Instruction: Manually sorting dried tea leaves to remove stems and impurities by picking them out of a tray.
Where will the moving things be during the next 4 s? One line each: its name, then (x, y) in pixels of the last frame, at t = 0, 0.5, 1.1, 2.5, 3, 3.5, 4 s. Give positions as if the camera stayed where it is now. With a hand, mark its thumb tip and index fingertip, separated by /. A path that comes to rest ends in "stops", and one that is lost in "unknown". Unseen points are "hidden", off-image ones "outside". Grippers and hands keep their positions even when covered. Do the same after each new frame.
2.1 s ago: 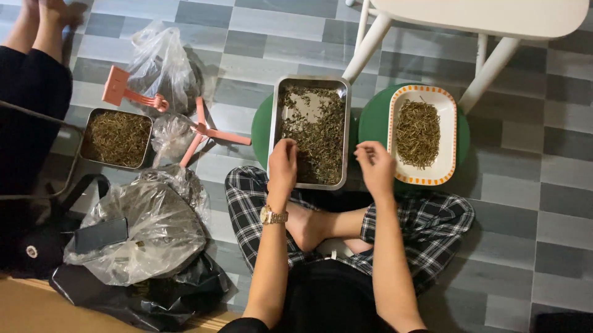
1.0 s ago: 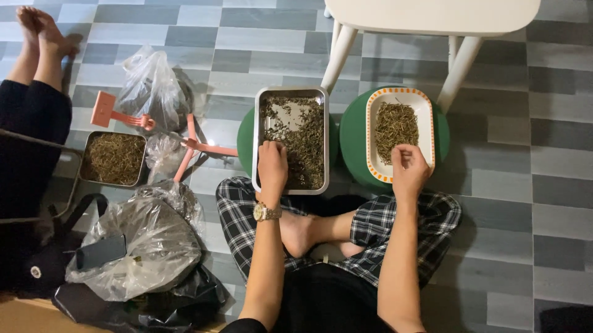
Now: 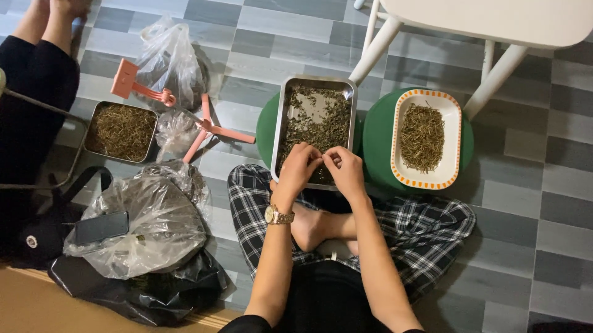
pile of dark dried tea leaves: (318, 128) (323, 138) (322, 137) (321, 147) (320, 147) (323, 146) (312, 140)
left hand: (319, 160)/(316, 158) (313, 146)/(308, 145) (312, 145)/(306, 145) (316, 127)/(316, 125) (314, 123)/(312, 121) (313, 127)/(315, 124) (356, 158)/(357, 157)
right hand: (325, 156)/(326, 158) (333, 163)/(333, 161) (332, 163)/(333, 161) (423, 154)/(427, 154) (409, 152)/(408, 154) (392, 151)/(391, 153) (359, 158)/(358, 161)

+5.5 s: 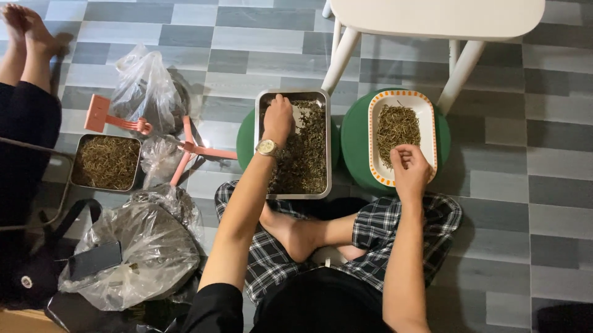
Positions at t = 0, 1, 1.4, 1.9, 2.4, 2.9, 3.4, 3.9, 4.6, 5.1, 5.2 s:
pile of dark dried tea leaves: (301, 155) (301, 153) (301, 157) (302, 156) (290, 147) (290, 147) (298, 157) (303, 161) stops
left hand: (284, 107)/(284, 107) (292, 127)/(291, 122) (300, 126)/(297, 124) (292, 130)/(293, 127) (311, 156)/(315, 153) (315, 172)/(306, 177) (296, 117)/(278, 100) (306, 137)/(295, 133) (302, 139)/(281, 133) (303, 113)/(281, 101) (306, 112)/(285, 100)
right hand: (394, 150)/(396, 149) (379, 153)/(380, 152) (377, 154)/(378, 153) (373, 155)/(374, 154) (332, 164)/(334, 163) (318, 169)/(318, 172) (401, 152)/(405, 149) (393, 154)/(394, 154) (387, 155)/(386, 156) stops

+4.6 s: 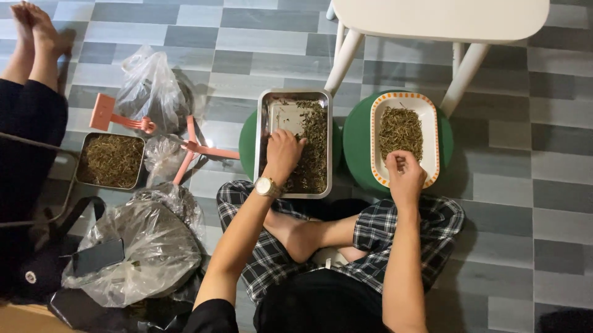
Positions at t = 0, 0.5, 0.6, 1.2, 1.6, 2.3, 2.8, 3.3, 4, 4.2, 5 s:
left hand: (305, 140)/(284, 133) (307, 114)/(285, 101) (310, 113)/(289, 101) (318, 120)/(316, 114) (325, 111)/(322, 101) (310, 128)/(308, 128) (321, 117)/(322, 106) (306, 135)/(304, 134) (318, 139)/(305, 136) (318, 173)/(305, 142) (300, 156)/(304, 148)
right hand: (390, 156)/(389, 157) (389, 158)/(388, 158) (389, 158)/(388, 159) (386, 160)/(386, 160) (386, 161)/(386, 161) (385, 161)/(385, 160) (386, 162)/(385, 160) (383, 161)/(383, 161) stops

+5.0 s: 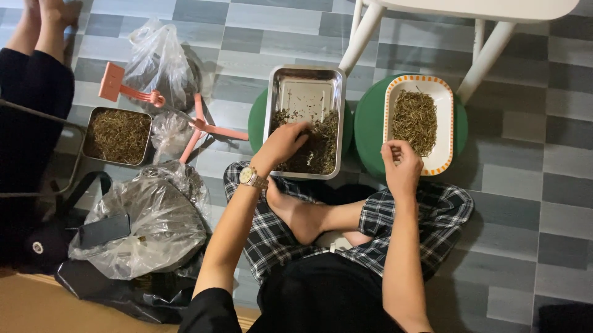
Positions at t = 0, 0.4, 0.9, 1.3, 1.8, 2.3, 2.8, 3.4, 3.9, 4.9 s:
pile of dark dried tea leaves: (308, 148) (308, 148) (308, 151) (309, 150) (309, 150) (310, 150) (295, 140) stops
left hand: (305, 137)/(309, 130) (302, 125)/(304, 117) (307, 140)/(311, 126) (310, 122)/(311, 120) (322, 123)/(325, 117) (316, 122)/(315, 123) (307, 140)/(308, 142) (300, 145)/(302, 148) (319, 140)/(316, 145) (333, 149)/(334, 155)
right hand: (387, 146)/(386, 146) (385, 146)/(385, 146) (383, 147)/(383, 146) (384, 145)/(383, 146) (383, 145)/(382, 147) (372, 147)/(372, 146) (313, 138)/(313, 137) (321, 140)/(319, 141) (327, 144)/(325, 141) (405, 137)/(407, 137)

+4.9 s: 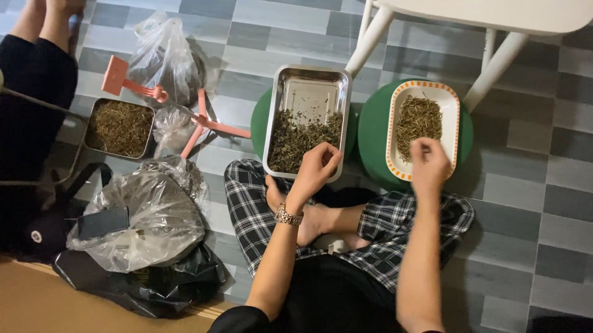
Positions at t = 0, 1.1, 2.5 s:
left hand: (339, 153)/(339, 159) (314, 154)/(315, 160) (344, 146)/(343, 146)
right hand: (412, 143)/(413, 143) (299, 113)/(302, 111) (418, 144)/(419, 139)

